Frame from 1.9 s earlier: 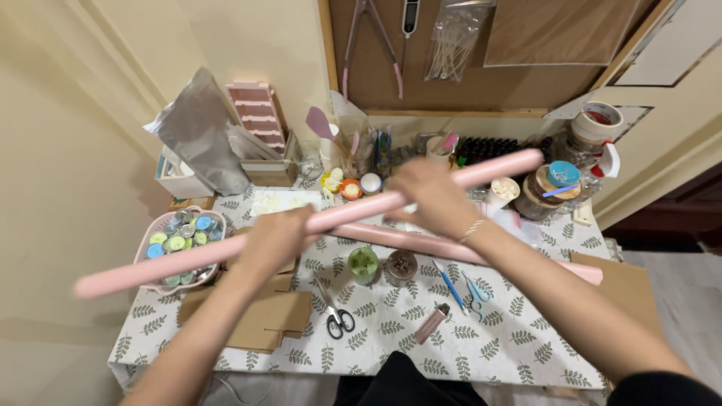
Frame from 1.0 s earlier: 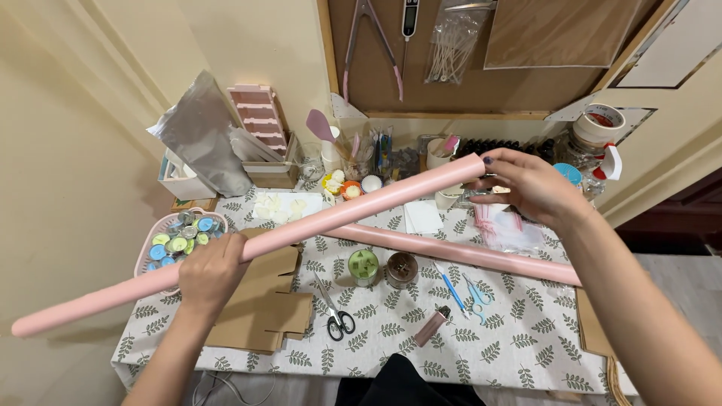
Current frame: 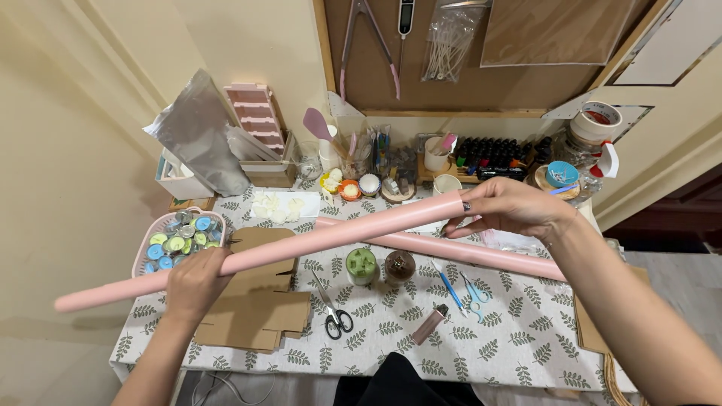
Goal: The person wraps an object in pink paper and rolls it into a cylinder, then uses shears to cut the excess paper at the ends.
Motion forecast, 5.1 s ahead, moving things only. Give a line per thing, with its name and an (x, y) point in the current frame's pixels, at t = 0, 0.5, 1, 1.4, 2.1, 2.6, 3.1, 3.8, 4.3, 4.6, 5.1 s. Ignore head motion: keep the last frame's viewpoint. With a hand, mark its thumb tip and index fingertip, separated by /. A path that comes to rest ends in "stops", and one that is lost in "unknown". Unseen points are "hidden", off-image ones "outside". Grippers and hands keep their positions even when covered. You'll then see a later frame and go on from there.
slim pink paper roll: (271, 253) (262, 259) (273, 261) (279, 250) (258, 253) (239, 253) (227, 254) (286, 230) (303, 234) (312, 243) (301, 247)
left hand: (231, 262)/(225, 258) (250, 263)/(241, 259) (273, 295)/(273, 288) (294, 254)/(273, 241) (267, 254)/(258, 230) (267, 260)/(259, 242) (251, 241)/(273, 218) (267, 249)/(272, 212) (242, 246)/(233, 242) (258, 269)/(253, 264) (272, 262)/(266, 260)
right hand: (464, 203)/(448, 211) (436, 208)/(422, 214) (427, 205)/(416, 214) (443, 187)/(430, 193) (469, 164)/(458, 176) (489, 182)/(477, 189) (473, 198)/(463, 204) (502, 188)/(488, 198) (522, 189)/(505, 199) (526, 188)/(511, 200) (483, 181)/(489, 167)

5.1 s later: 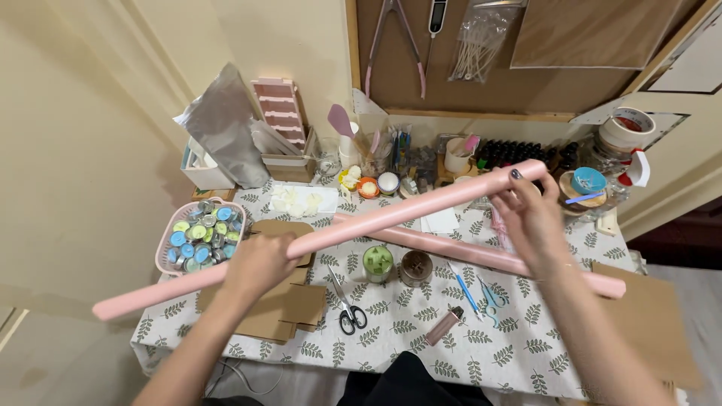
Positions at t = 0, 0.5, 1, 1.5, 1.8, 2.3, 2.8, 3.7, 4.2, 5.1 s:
slim pink paper roll: (325, 237) (548, 157) (366, 81) (363, 101) (375, 107) (238, 258) (255, 276) (189, 264) (192, 244) (545, 161)
left hand: (296, 250)/(290, 247) (441, 257)/(437, 254) (395, 234)/(392, 246) (389, 239)/(386, 248) (392, 238)/(387, 242) (216, 235)/(217, 248) (227, 262)/(227, 267) (186, 244)/(192, 264) (200, 227)/(209, 249) (410, 96)/(417, 111)
right hand: (512, 180)/(518, 166) (621, 62)/(610, 77) (327, 92)/(349, 46) (325, 150)/(334, 156) (336, 187)/(348, 179) (434, 248)/(426, 241) (401, 265)/(391, 256) (394, 278)/(385, 284) (418, 274)/(400, 276) outside/(699, 180)

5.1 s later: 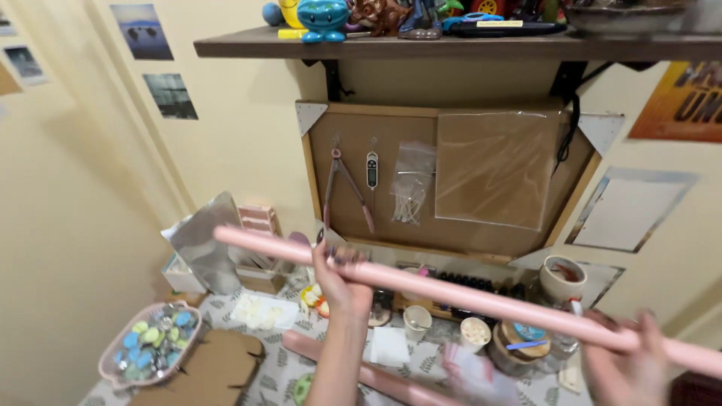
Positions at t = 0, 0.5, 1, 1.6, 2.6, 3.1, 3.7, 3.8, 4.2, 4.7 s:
slim pink paper roll: (463, 298) (171, 226) (164, 115) (213, 103) (249, 71) (324, 69) (369, 72) (375, 73) (398, 73) hidden
left hand: (333, 236)/(338, 249) (284, 189)/(293, 185) (264, 88)/(272, 89) (278, 75)/(288, 72) (266, 64)/(278, 64) (300, 63)/(311, 65) (277, 58)/(288, 56) (274, 56)/(286, 58) (282, 55)/(293, 58) (293, 59)/(305, 62)
right hand: (647, 316)/(628, 329) (374, 174)/(366, 178) (332, 96)/(326, 95) (349, 71)/(348, 68) (464, 50)/(457, 47) (496, 67)/(483, 61) (555, 63)/(535, 46) (585, 45)/(566, 27) (593, 31)/(567, 17) (590, 32)/(559, 27)

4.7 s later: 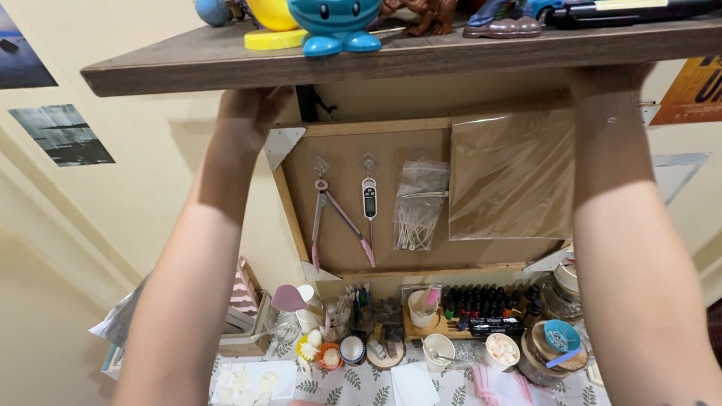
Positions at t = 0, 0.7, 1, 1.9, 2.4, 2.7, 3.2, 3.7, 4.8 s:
left hand: (256, 63)/(272, 65) (218, 70)/(219, 69) (246, 75)/(251, 68) (245, 66)/(260, 64) (237, 64)/(246, 60) (237, 97)/(234, 105) outside outside outside
right hand: (645, 3)/outside (594, 41)/(571, 30) (577, 39)/(554, 29) (585, 58)/(564, 51) (686, 46)/(670, 66) (678, 118)/(670, 114) outside outside outside

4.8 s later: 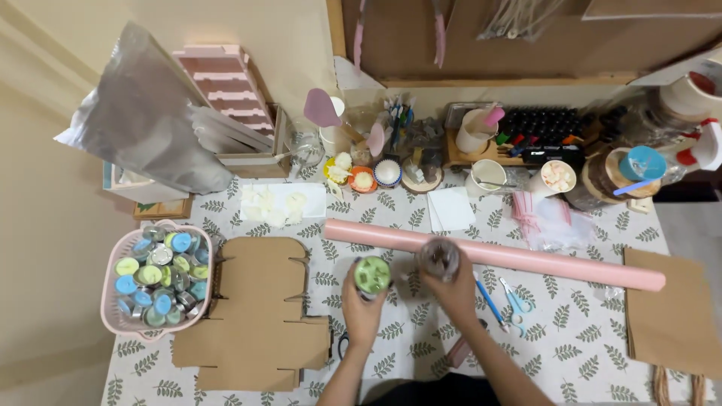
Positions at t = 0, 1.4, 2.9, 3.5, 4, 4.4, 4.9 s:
pink wrapping paper with white backing: (492, 255) (476, 303) (455, 367) (452, 355) (430, 343) (458, 343) (465, 336)
brown candle in a glass: (440, 259) hidden (459, 242) stops
left hand: (386, 288)/(357, 263) (457, 329)/(477, 319) (464, 372)/(438, 349) (462, 374)/(449, 358) (453, 369)/(453, 365) (475, 376)/(471, 372) (466, 378)/(460, 365)
right hand: (421, 276)/(447, 244) (495, 340)/(461, 300) outside/(518, 395) outside/(504, 374) outside/(499, 368) (527, 384)/(520, 340) (521, 374)/(527, 323)

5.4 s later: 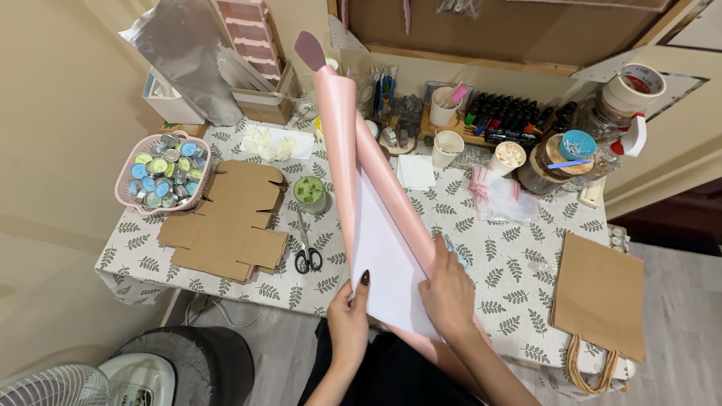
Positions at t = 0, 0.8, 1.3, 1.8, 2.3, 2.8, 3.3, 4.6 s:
pink wrapping paper with white backing: (393, 248) (394, 245) (382, 254) (397, 254) (373, 260) (388, 281) (375, 290) (469, 282)
left hand: (365, 279)/(372, 283) (330, 273)/(341, 272) (309, 255)/(301, 246) (331, 268)/(333, 271) (295, 301)/(294, 307) (301, 321)/(304, 327) (289, 336)/(304, 337) (341, 297)/(351, 305)
right hand: (430, 282)/(443, 234) (451, 273)/(454, 253) (442, 297)/(444, 259) (464, 268)/(479, 228) (458, 274)/(468, 239) (466, 282)/(463, 274) (469, 293)/(464, 284) (562, 285)/(560, 276)

